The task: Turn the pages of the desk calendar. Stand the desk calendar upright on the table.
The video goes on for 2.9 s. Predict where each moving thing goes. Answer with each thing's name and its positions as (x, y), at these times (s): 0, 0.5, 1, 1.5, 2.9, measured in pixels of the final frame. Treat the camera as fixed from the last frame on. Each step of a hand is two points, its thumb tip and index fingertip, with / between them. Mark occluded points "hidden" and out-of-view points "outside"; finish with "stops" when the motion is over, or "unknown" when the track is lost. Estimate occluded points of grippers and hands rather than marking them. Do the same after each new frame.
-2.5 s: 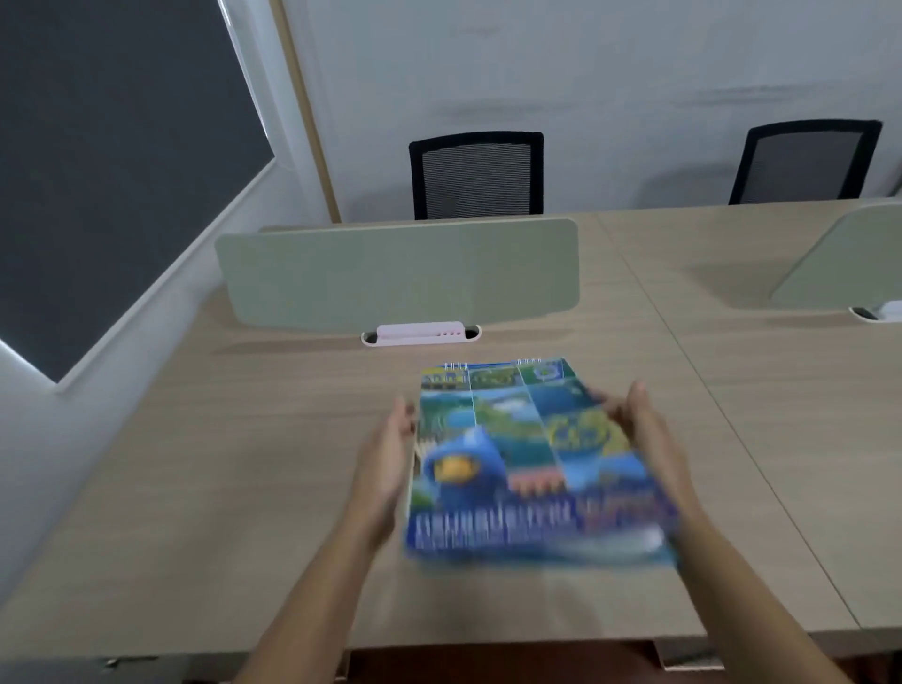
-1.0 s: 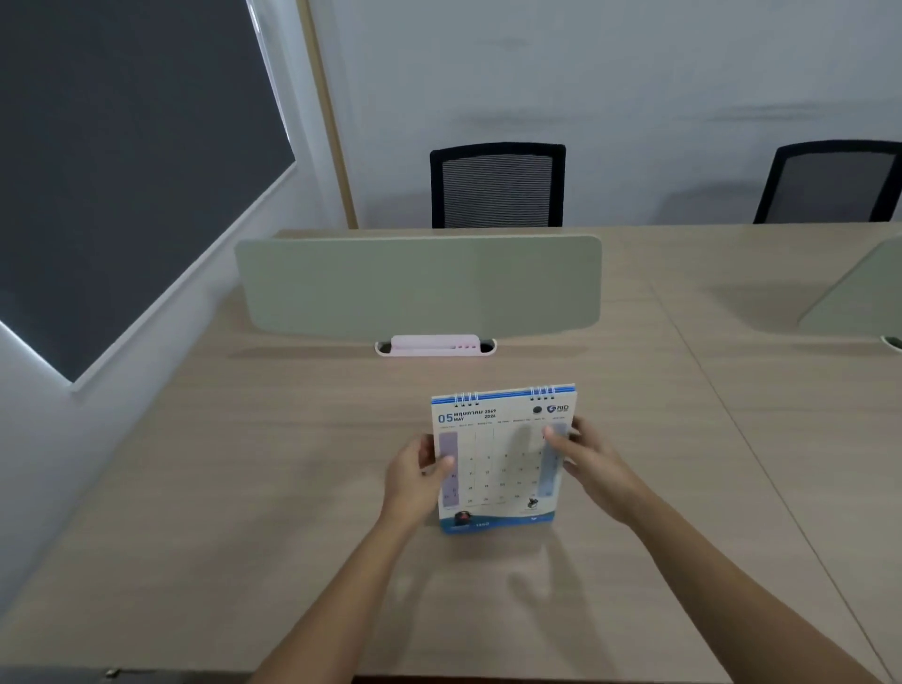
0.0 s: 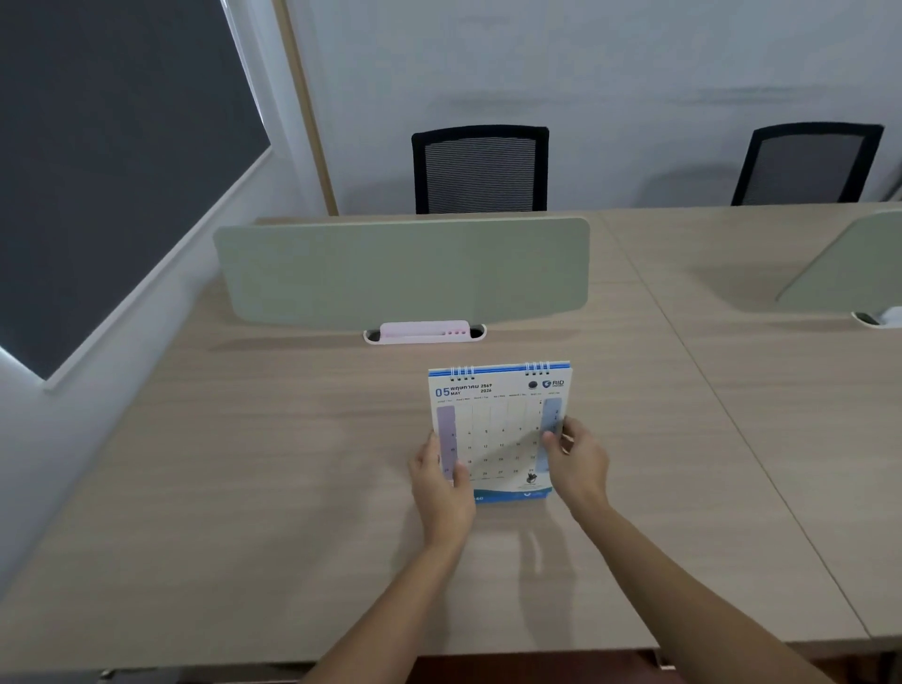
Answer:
left hand: (457, 465)/(439, 431) (446, 465)/(442, 436) (453, 476)/(437, 440) (435, 452)/(435, 419) (461, 403)/(472, 392)
right hand: (551, 435)/(548, 431) (550, 451)/(551, 435) (558, 455)/(558, 434) (544, 452)/(546, 444) (553, 432)/(551, 412)

